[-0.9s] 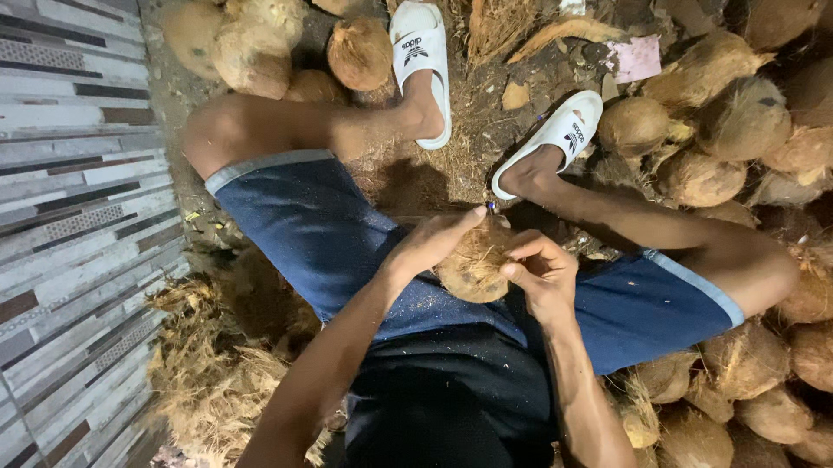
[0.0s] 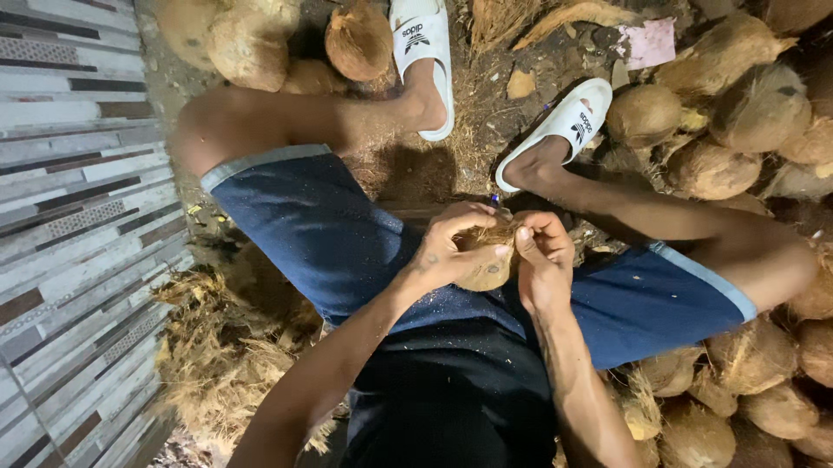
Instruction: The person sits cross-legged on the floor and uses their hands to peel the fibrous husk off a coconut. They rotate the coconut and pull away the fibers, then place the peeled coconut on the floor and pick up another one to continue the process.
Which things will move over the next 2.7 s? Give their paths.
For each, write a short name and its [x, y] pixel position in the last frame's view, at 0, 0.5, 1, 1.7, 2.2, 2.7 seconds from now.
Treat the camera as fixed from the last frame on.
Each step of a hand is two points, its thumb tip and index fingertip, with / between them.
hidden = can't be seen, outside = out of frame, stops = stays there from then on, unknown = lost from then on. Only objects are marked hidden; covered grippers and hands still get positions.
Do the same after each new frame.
left hand: [504, 256]/[493, 230] [520, 260]/[511, 230] [517, 235]/[501, 235] [513, 234]/[488, 243] [513, 238]/[497, 230] [516, 240]/[502, 219]
right hand: [515, 231]/[520, 231] [530, 233]/[526, 234] [526, 237]/[523, 241] [521, 235]/[520, 269] [524, 230]/[525, 268] [521, 230]/[514, 270]

